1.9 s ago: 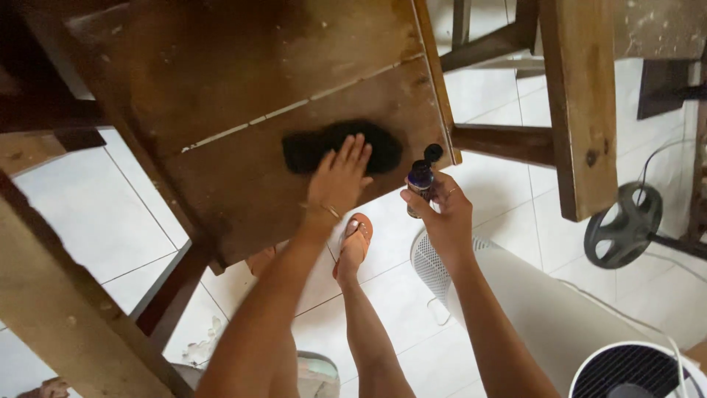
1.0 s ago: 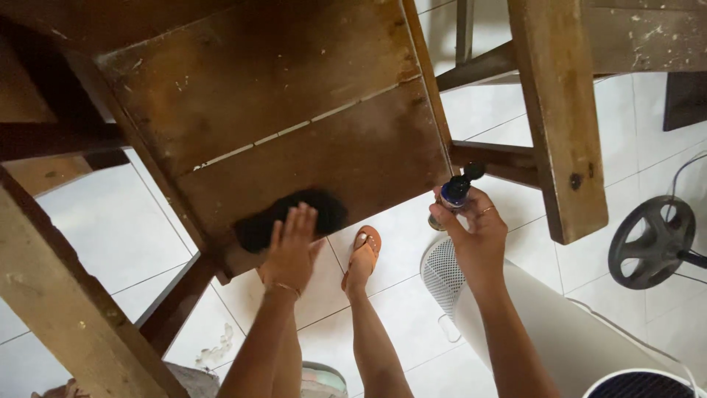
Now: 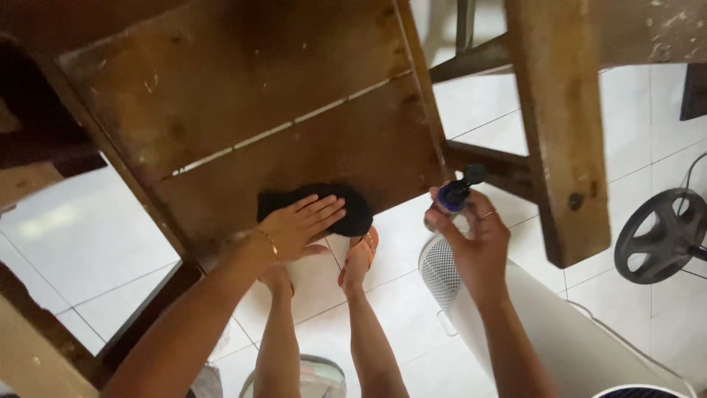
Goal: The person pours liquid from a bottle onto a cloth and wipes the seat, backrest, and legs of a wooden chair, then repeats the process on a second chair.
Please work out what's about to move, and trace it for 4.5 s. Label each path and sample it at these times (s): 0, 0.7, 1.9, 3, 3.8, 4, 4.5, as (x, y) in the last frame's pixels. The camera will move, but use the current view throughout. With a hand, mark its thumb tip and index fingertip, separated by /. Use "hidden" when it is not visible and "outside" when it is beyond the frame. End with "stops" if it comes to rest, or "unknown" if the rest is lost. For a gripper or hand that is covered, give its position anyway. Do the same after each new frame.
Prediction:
black cloth: (315, 207) (245, 215) (395, 101) (383, 150) (175, 191) (206, 236) (138, 133)
small blue bottle with black flip cap: (449, 202) (437, 214) (455, 202) (448, 212) (401, 228) (393, 225) (379, 169)
left hand: (333, 249)/(348, 205) (299, 226)/(258, 199) (421, 134)/(409, 93) (413, 182)/(392, 141) (227, 183)/(173, 180) (251, 230)/(201, 225) (188, 131)/(133, 124)
right hand: (431, 214)/(444, 192) (419, 226)/(430, 207) (438, 221)/(450, 193) (433, 224)/(441, 201) (389, 243)/(396, 217) (381, 241)/(388, 213) (367, 189)/(377, 157)

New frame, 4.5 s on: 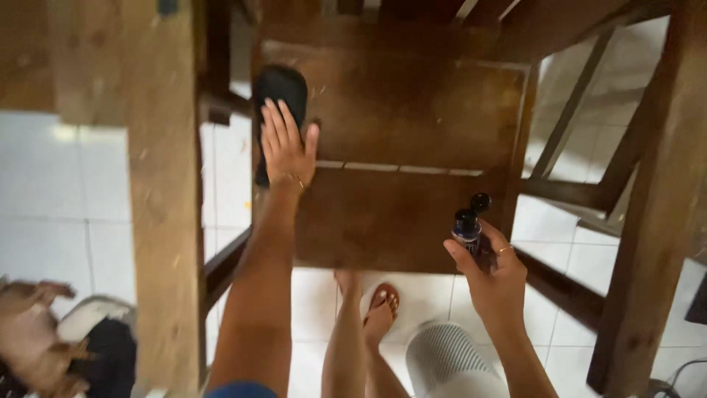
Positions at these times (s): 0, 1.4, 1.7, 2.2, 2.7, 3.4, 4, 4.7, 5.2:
black cloth: (278, 113) (313, 142) (313, 141) (312, 98) (420, 142) (490, 119) (430, 122) (287, 133) (423, 116)
small blue bottle with black flip cap: (468, 235) (467, 202) (467, 203) (457, 193) (494, 186) (513, 207) (511, 215) (480, 203) (481, 200)
left hand: (315, 130)/(278, 105) (287, 135)/(285, 124) (298, 173)/(289, 172) (353, 155)/(324, 119) (428, 195)/(402, 147) (493, 177)/(487, 126) (434, 182)/(428, 146) (309, 162)/(300, 149) (427, 150)/(422, 124)
right hand: (452, 246)/(468, 225) (449, 209)/(465, 189) (450, 211)/(466, 189) (441, 200)/(459, 179) (475, 196)/(491, 177) (497, 212)/(512, 195) (495, 216)/(510, 204) (463, 208)/(479, 188) (461, 203)/(483, 187)

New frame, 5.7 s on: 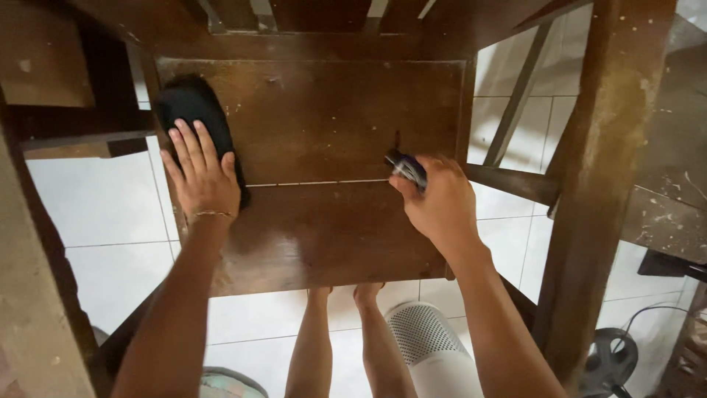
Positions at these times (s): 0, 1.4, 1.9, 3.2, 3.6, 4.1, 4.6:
black cloth: (199, 127) (328, 139) (292, 110) (217, 112) (260, 137) (343, 147) (336, 125)
small blue bottle with black flip cap: (410, 170) (449, 162) (462, 186) (429, 274) (415, 300) (418, 311) (419, 311)
left hand: (230, 152)/(197, 121) (338, 168)/(326, 134) (320, 152)/(298, 112) (291, 139)/(243, 101) (301, 179)/(268, 137) (353, 191)/(343, 145) (355, 170)/(341, 124)
right hand: (393, 180)/(410, 166) (431, 170)/(446, 159) (447, 194)/(463, 178) (418, 282)/(432, 263) (403, 306)/(418, 288) (405, 314)/(424, 298) (407, 314)/(428, 297)

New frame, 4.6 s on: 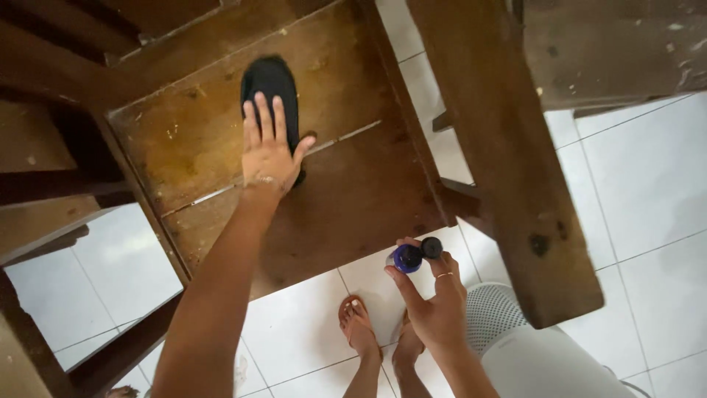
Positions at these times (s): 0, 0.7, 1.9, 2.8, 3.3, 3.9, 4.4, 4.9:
black cloth: (272, 108) (347, 20) (374, 153) (401, 171) (219, 258) (353, 259) outside outside
small blue bottle with black flip cap: (405, 260) (419, 241) (409, 240) (434, 283) (411, 258) (481, 367) hidden outside
left hand: (313, 145)/(277, 106) (378, 64)/(343, 14) (388, 195)/(366, 158) (421, 210)/(403, 174) (255, 261)/(227, 249) (318, 287)/(339, 259) outside/(196, 389) outside
right hand: (392, 267)/(409, 240) (403, 251)/(421, 227) (392, 254)/(407, 234) (418, 292)/(434, 269) (399, 271)/(414, 251) (461, 393)/(464, 334) unknown

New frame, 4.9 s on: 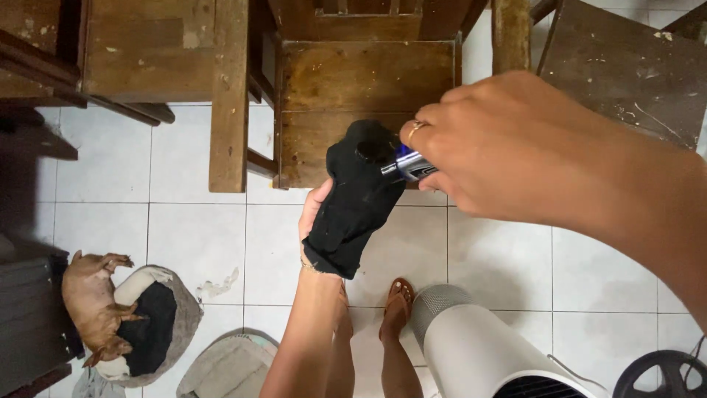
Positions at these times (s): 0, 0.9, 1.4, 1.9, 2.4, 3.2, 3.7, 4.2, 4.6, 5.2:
black cloth: (353, 199) (346, 198) (289, 190) (345, 156) (326, 136) (308, 127) (327, 181) (295, 155) (403, 181) (288, 151)
small blue bottle with black flip cap: (418, 164) (416, 156) (444, 163) (446, 165) (443, 160) (444, 151) (429, 143) (440, 154) (455, 146) (452, 147)
left hand: (325, 181)/(355, 161) (317, 183)/(347, 161) (300, 189)/(310, 187) (366, 179)/(346, 151) (352, 156)/(332, 130) (345, 172)/(321, 142) (344, 214)/(322, 178) (334, 183)/(306, 154) (400, 207)/(396, 171) (309, 161)/(294, 142)
right hand: (437, 186)/(439, 149) (397, 187)/(403, 128) (430, 166)/(434, 145) (431, 173)/(440, 153) (431, 170)/(439, 149) (431, 157)/(438, 140) (418, 149)/(425, 133) (429, 159)/(437, 144) (441, 152)/(450, 137) (436, 155)/(448, 139)

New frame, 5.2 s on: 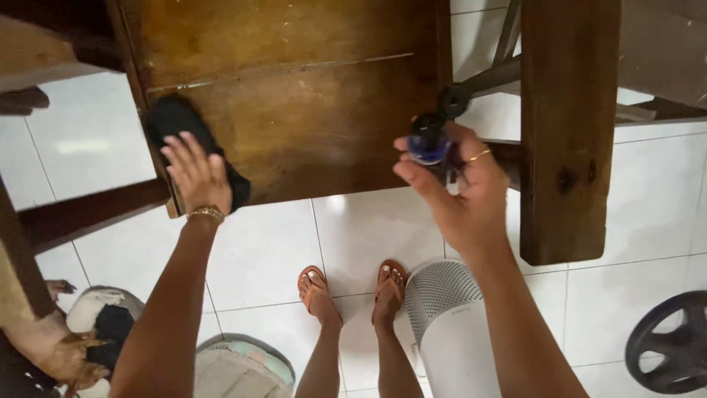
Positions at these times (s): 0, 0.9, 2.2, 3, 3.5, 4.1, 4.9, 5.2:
black cloth: (190, 146) (304, 40) outside (210, 173) (112, 296) (23, 106) outside outside
small blue bottle with black flip cap: (431, 148) (404, 108) (427, 140) (380, 224) (253, 354) outside outside outside
left hand: (229, 154)/(197, 129) (329, 83)/(306, 40) (300, 1)/outside (235, 194)/(210, 176) (98, 339)/(114, 305) (96, 138)/(19, 95) outside (30, 17)/outside
right hand: (402, 168)/(422, 131) (376, 124)/(398, 89) (400, 150)/(419, 115) (356, 237)/(374, 196) (206, 378)/(238, 289) outside outside outside

